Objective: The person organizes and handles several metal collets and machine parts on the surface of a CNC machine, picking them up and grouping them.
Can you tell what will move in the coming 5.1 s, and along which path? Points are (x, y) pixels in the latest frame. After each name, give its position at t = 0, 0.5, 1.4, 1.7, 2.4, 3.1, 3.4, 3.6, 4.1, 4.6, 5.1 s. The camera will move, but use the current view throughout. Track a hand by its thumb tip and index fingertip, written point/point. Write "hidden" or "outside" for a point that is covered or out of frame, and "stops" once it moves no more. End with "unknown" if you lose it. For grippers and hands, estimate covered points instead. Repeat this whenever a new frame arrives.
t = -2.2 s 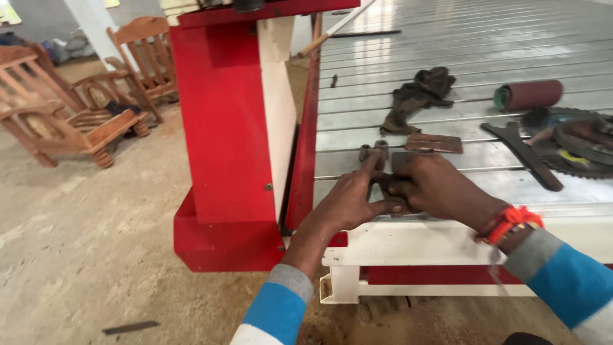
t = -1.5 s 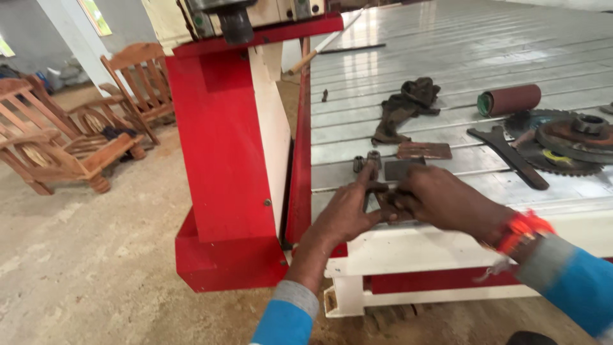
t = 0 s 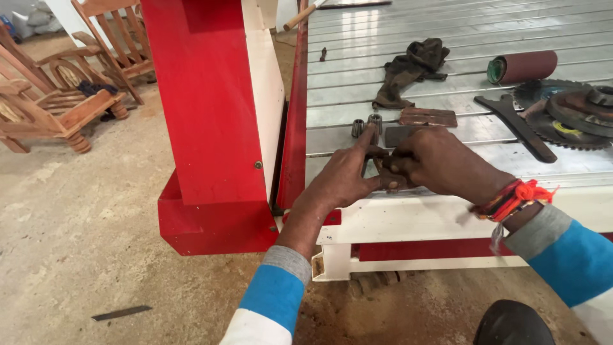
slotted metal collet: (391, 164) (396, 172) (402, 173) (391, 166) (401, 175) (396, 171) (394, 172) (392, 163) (397, 174) (392, 163) (397, 174)

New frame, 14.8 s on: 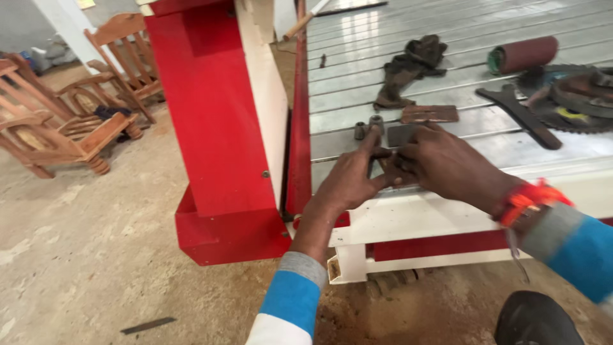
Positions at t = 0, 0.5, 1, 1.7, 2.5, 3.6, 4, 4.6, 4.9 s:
slotted metal collet: (400, 163) (401, 169) (402, 163) (403, 162) (400, 167) (409, 172) (407, 169) (397, 159) (406, 171)
right hand: (403, 175)/(398, 162) (411, 173)/(401, 161) (402, 173)/(399, 163) (406, 172)/(399, 161) (405, 171)/(397, 161) (413, 174)/(401, 165) (409, 174)/(399, 163) (405, 161)/(397, 152) (409, 176)/(394, 165)

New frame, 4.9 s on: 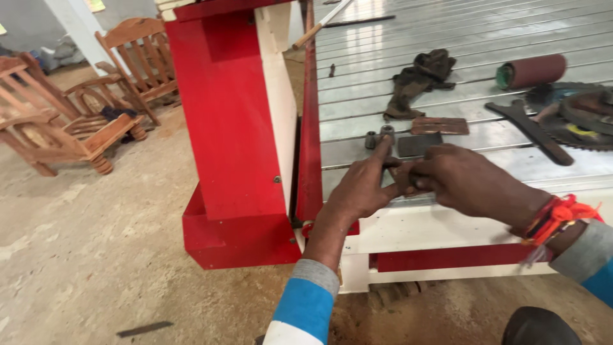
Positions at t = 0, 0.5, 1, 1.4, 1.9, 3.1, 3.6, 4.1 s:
slotted metal collet: (416, 179) (409, 169) (416, 178) (415, 171) (410, 168) (416, 171) (410, 170) (418, 173)
right hand: (419, 184)/(404, 173) (413, 175)/(412, 169) (425, 184)/(413, 175) (410, 183)/(408, 166) (415, 177)/(418, 166) stops

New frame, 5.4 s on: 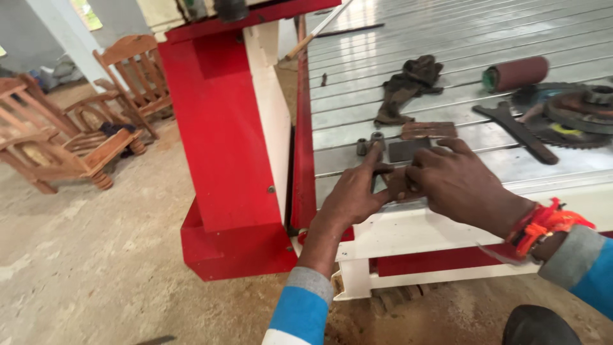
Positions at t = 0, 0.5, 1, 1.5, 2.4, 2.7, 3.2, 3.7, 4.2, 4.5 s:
slotted metal collet: (412, 183) (401, 175) (406, 182) (405, 177) (411, 180) (402, 177) (415, 153) (441, 132) (433, 143) (428, 142)
right hand: (417, 187)/(410, 176) (406, 187)/(407, 172) (409, 190)/(409, 175) (403, 185)/(408, 174) (416, 182)/(411, 167) (403, 189)/(406, 170) (411, 159)/(401, 140) (452, 126)/(429, 131) (446, 132)/(420, 134) (439, 129)/(415, 129)

